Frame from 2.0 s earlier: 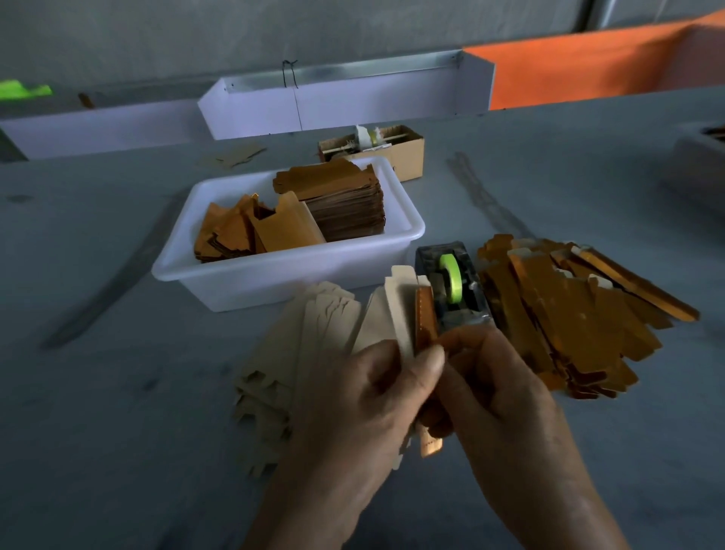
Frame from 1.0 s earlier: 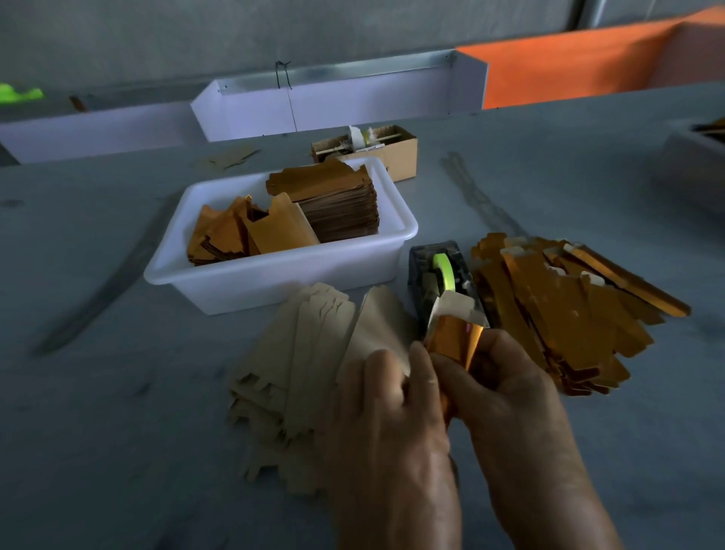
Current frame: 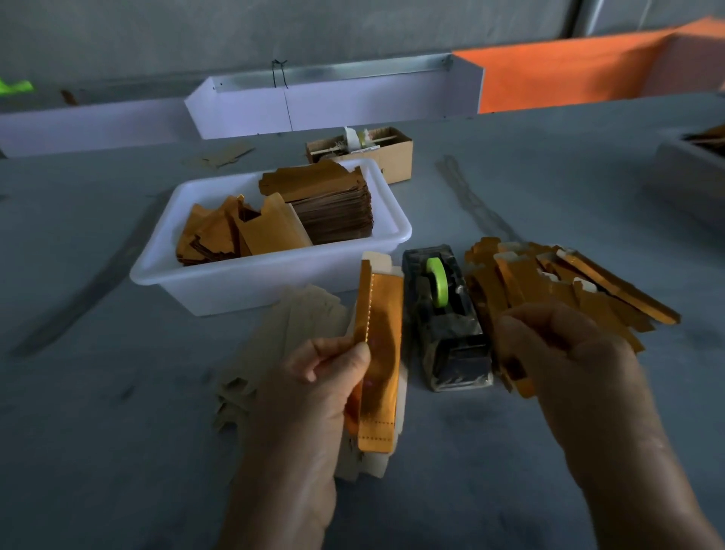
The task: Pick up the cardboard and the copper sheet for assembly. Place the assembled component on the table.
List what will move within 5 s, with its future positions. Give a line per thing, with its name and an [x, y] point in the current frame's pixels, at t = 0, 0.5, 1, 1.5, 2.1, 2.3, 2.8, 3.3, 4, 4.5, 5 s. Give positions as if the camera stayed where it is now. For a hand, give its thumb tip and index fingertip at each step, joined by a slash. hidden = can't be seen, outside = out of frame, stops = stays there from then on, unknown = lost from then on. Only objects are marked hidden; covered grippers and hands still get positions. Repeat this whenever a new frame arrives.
copper foil carton blank: [378, 354] [436, 349] [439, 347] [453, 343] [463, 348] [456, 356] [444, 381] [451, 379] [461, 365] [452, 376] [522, 312]
left hand: [370, 344]/[373, 351] [420, 340]/[420, 344] [426, 340]/[434, 348] [439, 338]/[439, 347] [451, 333]/[453, 339] [450, 341]/[454, 347] [444, 360]/[446, 371] [446, 367]/[459, 373] [444, 367]/[459, 386] [438, 371]/[465, 367] [364, 342]/[326, 334]
right hand: [501, 320]/[495, 327] [455, 323]/[455, 334] [464, 314]/[456, 320] [464, 348]/[466, 361] [479, 368]/[482, 357] [511, 335]/[509, 340] [449, 373]/[432, 351] [442, 368]/[460, 310] [431, 358]/[476, 326] [442, 356]/[450, 331] [550, 280]/[568, 247]

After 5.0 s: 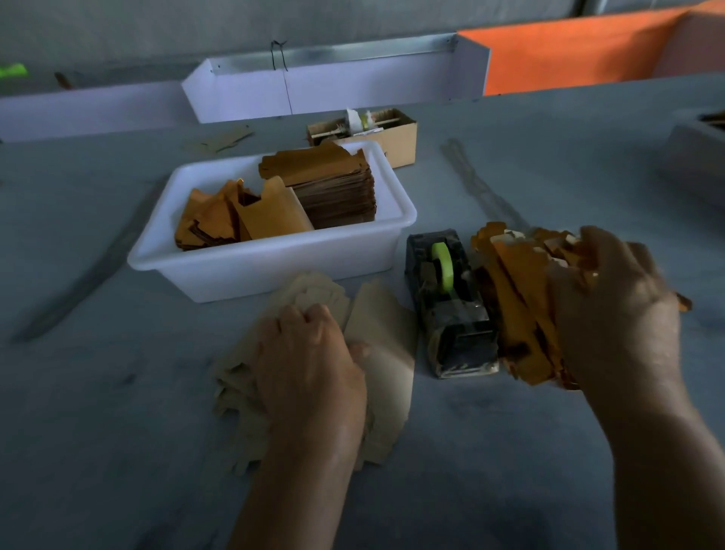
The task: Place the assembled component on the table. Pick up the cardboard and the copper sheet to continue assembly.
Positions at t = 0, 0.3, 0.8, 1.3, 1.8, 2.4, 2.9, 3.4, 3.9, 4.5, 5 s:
copper foil carton blank: [532, 297] [513, 308] [513, 308] [513, 308] [513, 308] [513, 308] [513, 308] hidden hidden hidden hidden
copper foil carton blank: [382, 361] [368, 349] [380, 339] [410, 366] [391, 368] [426, 407] [440, 363] [450, 371] [398, 356] [408, 361] [410, 354]
left hand: [367, 328]/[328, 321] [328, 307]/[320, 329] [371, 342]/[356, 360] [440, 376]/[406, 343] [419, 359]/[421, 337] [428, 382]/[446, 375] [433, 418]/[442, 385] [437, 384]/[436, 364] [383, 350]/[392, 355] [395, 359]/[400, 362] [405, 357]/[408, 359]
right hand: [560, 265]/[579, 231] [552, 298]/[559, 274] [419, 355]/[443, 308] [439, 389]/[420, 344] [402, 372]/[425, 362] [426, 380]/[415, 361] [416, 363]/[417, 353] [434, 351]/[429, 369] [501, 310]/[490, 325] [458, 309]/[457, 319] [472, 341]/[476, 356]

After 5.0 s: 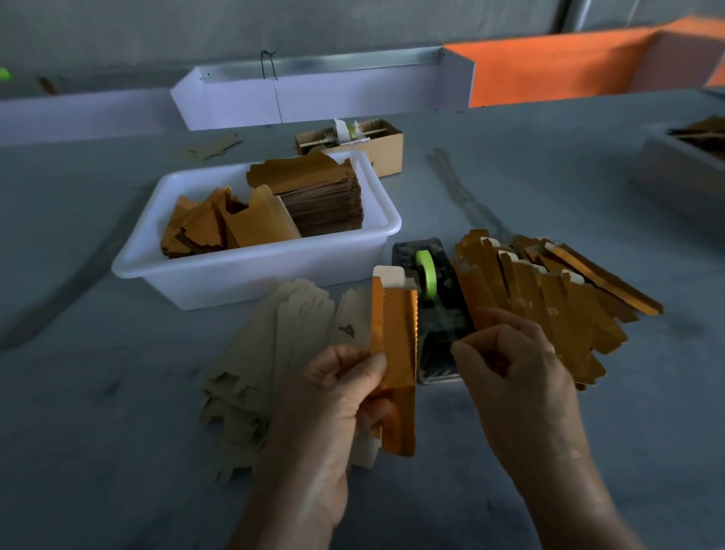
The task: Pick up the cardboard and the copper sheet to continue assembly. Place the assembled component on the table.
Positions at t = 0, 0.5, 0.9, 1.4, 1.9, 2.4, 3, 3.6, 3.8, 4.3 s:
copper foil carton blank: [394, 358] [457, 350] [456, 347] [434, 372] [440, 379] [440, 381] [445, 364] [507, 298] [510, 296] [518, 303]
copper foil carton blank with a dark mark: [353, 327] [353, 327] [353, 327] [353, 327] [353, 327] [353, 327] [353, 327] [353, 327] [353, 327] [350, 361]
left hand: [389, 361]/[392, 363] [447, 330]/[444, 338] [449, 330]/[445, 337] [438, 355]/[435, 359] [444, 369]/[451, 373] [431, 369]/[447, 381] [435, 367]/[436, 374] [354, 349]/[302, 332] [337, 341]/[309, 345] [339, 338]/[314, 365]
right hand: [455, 345]/[459, 360] [453, 349]/[456, 349] [462, 341]/[466, 350] [457, 377]/[441, 371] [441, 376]/[458, 336] [429, 382]/[450, 359] [438, 397]/[466, 338] [519, 278]/[521, 240] [525, 278]/[531, 248] [493, 317]/[491, 298]

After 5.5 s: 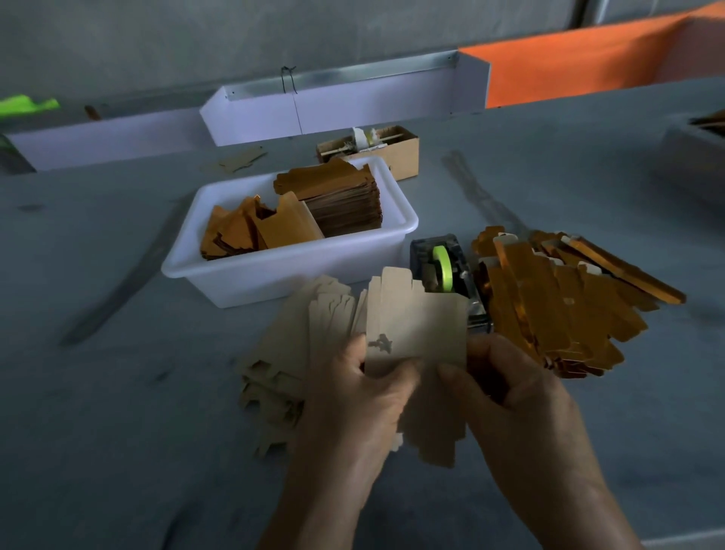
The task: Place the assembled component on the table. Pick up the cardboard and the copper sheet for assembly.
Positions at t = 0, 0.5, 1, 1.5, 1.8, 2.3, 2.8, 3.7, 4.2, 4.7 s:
copper foil carton blank with a dark mark: [416, 363] [415, 370] [423, 385] [443, 354] [447, 363] [397, 347] [405, 350] [453, 321] [472, 318] [459, 339]
left hand: [436, 352]/[415, 345] [415, 344]/[427, 370] [414, 368]/[410, 356] [409, 437]/[415, 374] [445, 383]/[446, 368] [379, 351]/[385, 352] [387, 354]/[391, 354] [437, 319]/[440, 322] [455, 312]/[458, 313] [450, 331]/[455, 333]
right hand: [435, 365]/[436, 354] [432, 367]/[417, 352] [419, 365]/[414, 366] [428, 338]/[419, 363] [425, 339]/[426, 364] [498, 303]/[491, 309] [457, 306]/[459, 320] [469, 334]/[470, 344] [469, 329]/[476, 334] [467, 352]/[457, 351]

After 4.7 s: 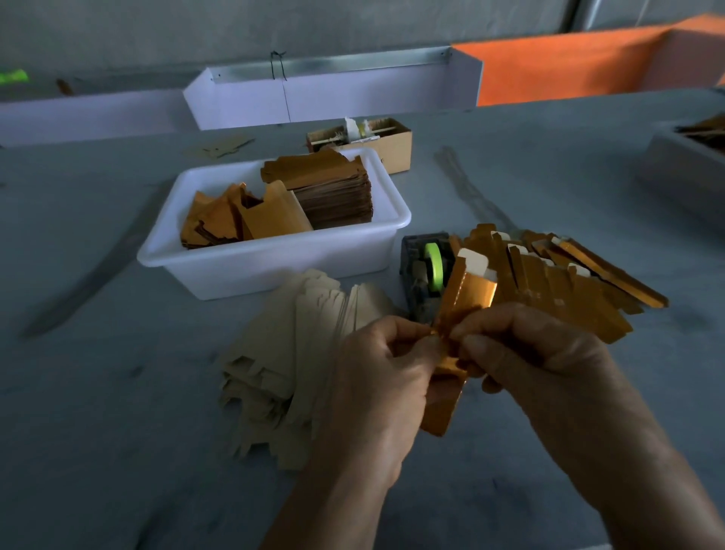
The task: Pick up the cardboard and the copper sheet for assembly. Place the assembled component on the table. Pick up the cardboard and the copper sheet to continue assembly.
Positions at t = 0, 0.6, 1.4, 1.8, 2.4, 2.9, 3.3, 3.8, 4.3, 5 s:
copper foil carton blank with a dark mark: [457, 340] [453, 349] [450, 332] [511, 280] [521, 294] stops
copper foil carton blank: [372, 308] [372, 308] [372, 308] [372, 308] [365, 351] [325, 291] [384, 353] [373, 355] [398, 393] [429, 345]
left hand: [443, 330]/[448, 332] [455, 338]/[455, 354] [433, 336]/[445, 341] [383, 337]/[340, 334] [332, 326]/[325, 323] [300, 293]/[326, 299] [411, 343]/[384, 333] [393, 353]/[401, 343] [410, 366]/[424, 360] [430, 363]/[423, 358]
right hand: [461, 352]/[452, 352] [440, 353]/[462, 327] [438, 361]/[446, 326] [511, 272]/[507, 272] [513, 314]/[511, 287] [425, 341]/[424, 319] [410, 351]/[408, 341] [383, 360]/[399, 353] [399, 357]/[397, 358] [408, 346]/[400, 356]

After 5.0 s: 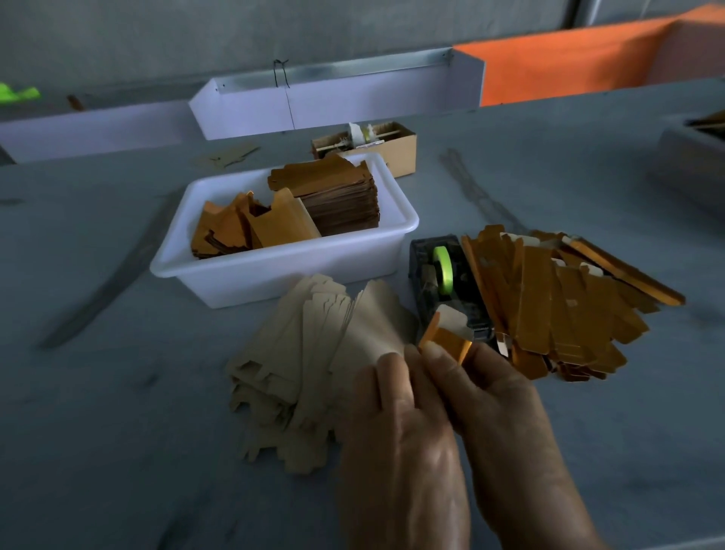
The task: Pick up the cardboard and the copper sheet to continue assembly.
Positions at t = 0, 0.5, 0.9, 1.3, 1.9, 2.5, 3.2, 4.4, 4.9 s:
copper foil carton blank: [444, 352] [432, 385] [410, 357] [413, 356] [418, 352] [461, 322] [465, 349] [468, 351] [459, 356]
left hand: [443, 368]/[436, 363] [421, 382]/[422, 384] [401, 369]/[399, 368] [401, 366]/[404, 364] [404, 353]/[411, 362] [444, 315]/[447, 320] [457, 340]/[458, 337] [464, 349]/[477, 361] [442, 351]/[439, 353]
right hand: [421, 351]/[412, 361] [429, 341]/[422, 350] [481, 310]/[472, 324] [453, 310]/[454, 319] [469, 333]/[475, 348] [473, 338]/[475, 351] [479, 363]/[467, 362] [455, 346]/[479, 282] [457, 361]/[461, 328]

